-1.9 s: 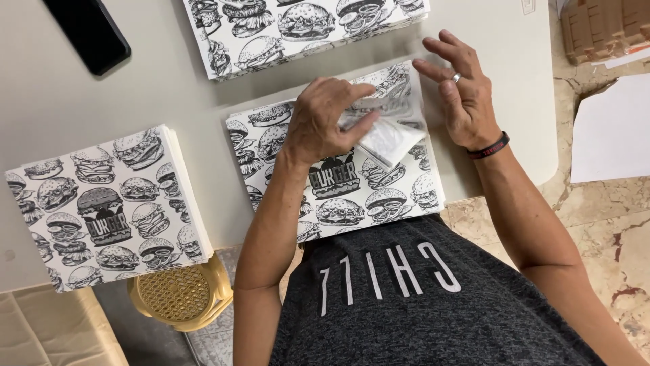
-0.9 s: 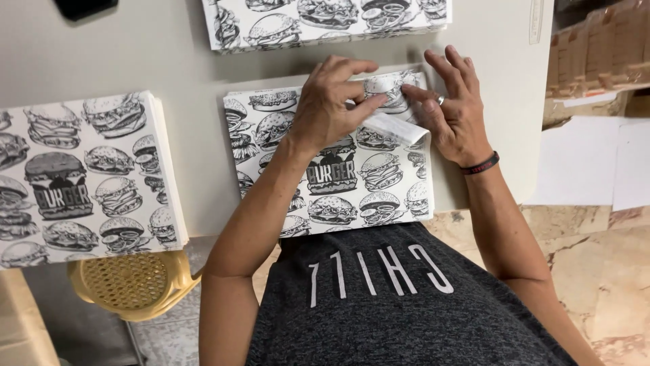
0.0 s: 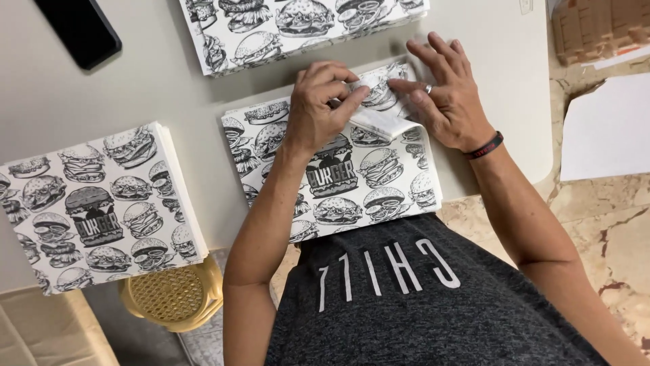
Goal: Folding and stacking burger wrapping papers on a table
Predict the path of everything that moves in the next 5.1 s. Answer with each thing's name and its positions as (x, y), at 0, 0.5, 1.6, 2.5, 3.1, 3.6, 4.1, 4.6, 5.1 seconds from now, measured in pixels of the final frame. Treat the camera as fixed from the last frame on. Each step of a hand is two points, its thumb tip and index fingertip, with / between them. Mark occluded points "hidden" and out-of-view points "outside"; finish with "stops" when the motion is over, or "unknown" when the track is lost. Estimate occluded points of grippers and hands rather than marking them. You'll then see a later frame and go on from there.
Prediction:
left hand: (365, 93)/(353, 102) (356, 92)/(348, 108) (362, 90)/(351, 101) (361, 92)/(348, 81) (360, 88)/(350, 104) (363, 92)/(349, 106) (367, 93)/(353, 70) (363, 88)/(353, 102) (359, 92)/(351, 109)
right hand: (415, 95)/(391, 86) (426, 80)/(404, 74) (413, 95)/(391, 80) (429, 83)/(405, 71) (414, 94)/(391, 84) (419, 85)/(400, 76) (433, 79)/(408, 71) (417, 88)/(394, 80) (430, 81)/(406, 77)

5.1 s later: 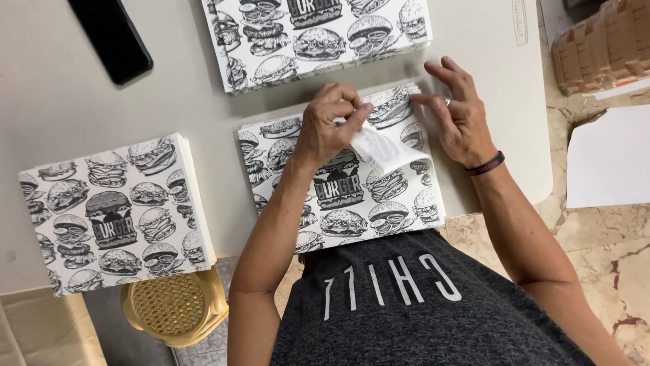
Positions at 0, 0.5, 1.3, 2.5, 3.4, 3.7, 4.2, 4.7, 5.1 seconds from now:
left hand: (368, 112)/(360, 128) (370, 115)/(357, 99) (364, 109)/(357, 121) (368, 109)/(358, 125) (368, 111)/(357, 123) (368, 110)/(356, 123) (374, 115)/(366, 105) (356, 115)/(358, 126) (375, 120)/(376, 106)
right hand: (434, 103)/(412, 100) (433, 103)/(413, 91) (437, 101)/(415, 97) (418, 115)/(396, 104) (435, 103)/(410, 96) (413, 111)/(418, 110) (398, 113)/(409, 117) (409, 104)/(413, 112) (404, 115)/(412, 115)

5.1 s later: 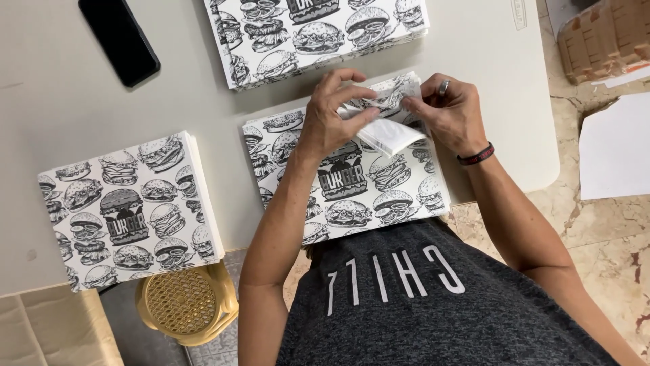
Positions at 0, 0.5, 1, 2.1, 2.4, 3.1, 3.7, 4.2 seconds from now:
left hand: (377, 111)/(377, 97) (358, 110)/(363, 107) (353, 95)/(366, 106) (349, 97)/(353, 128) (373, 117)/(363, 122) (365, 114)/(360, 121) (373, 113)/(362, 90) (370, 105)/(365, 116)
right hand: (405, 104)/(413, 103) (407, 96)/(415, 100) (426, 124)/(406, 118) (422, 88)/(418, 73) (417, 97)/(411, 85) (428, 92)/(413, 86) (434, 89)/(413, 83) (418, 101)/(401, 93)

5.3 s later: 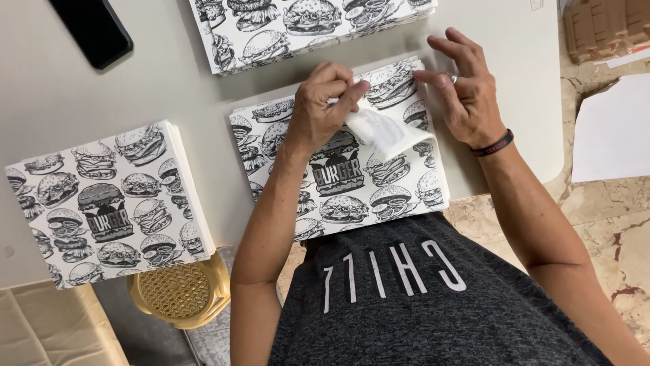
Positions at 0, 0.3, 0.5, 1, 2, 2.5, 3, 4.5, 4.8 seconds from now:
left hand: (363, 91)/(357, 109) (366, 88)/(361, 104) (365, 93)/(356, 104) (370, 91)/(355, 109) (367, 89)/(363, 103) (366, 87)/(360, 107) (358, 81)/(356, 99) (359, 77)/(351, 94) (364, 78)/(357, 101)
right hand: (439, 80)/(415, 76) (424, 88)/(405, 79) (429, 92)/(407, 77) (426, 84)/(410, 77) (422, 92)/(403, 78) (429, 81)/(415, 69) (438, 75)/(418, 65) (439, 77)/(416, 64) (429, 77)/(413, 66)

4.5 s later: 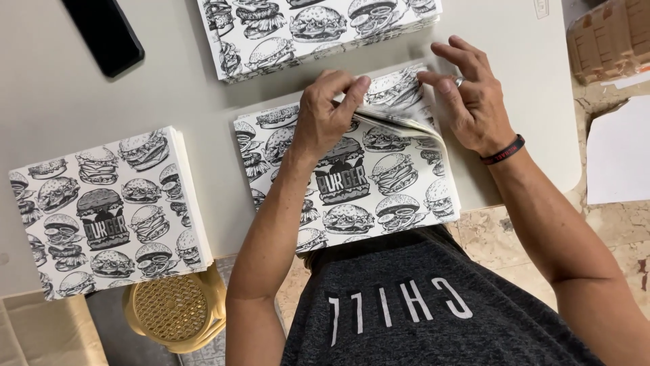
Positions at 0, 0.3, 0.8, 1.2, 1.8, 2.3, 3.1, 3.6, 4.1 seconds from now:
left hand: (363, 87)/(355, 105) (367, 90)/(361, 112) (360, 82)/(355, 108) (373, 87)/(360, 110) (372, 86)/(362, 85) (374, 87)/(360, 114) (373, 91)/(369, 107) (374, 91)/(365, 113) (373, 88)/(363, 88)

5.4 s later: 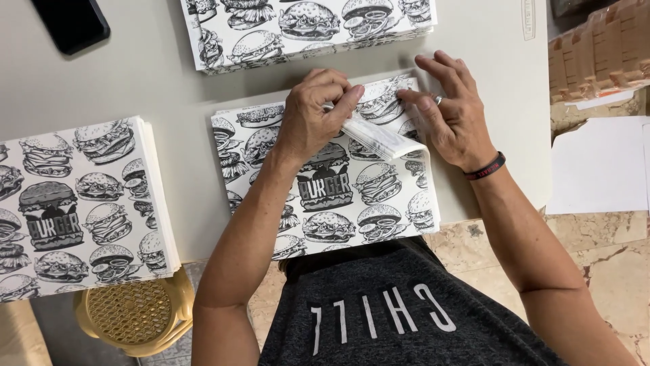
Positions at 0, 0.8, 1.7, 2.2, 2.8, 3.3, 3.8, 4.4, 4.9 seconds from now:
right hand: (422, 103)/(400, 93) (427, 99)/(404, 91) (428, 97)/(405, 89) (439, 93)/(411, 86) (425, 107)/(398, 95) (421, 101)/(400, 91) (432, 96)/(407, 91) (439, 93)/(412, 87) (419, 108)/(393, 98)

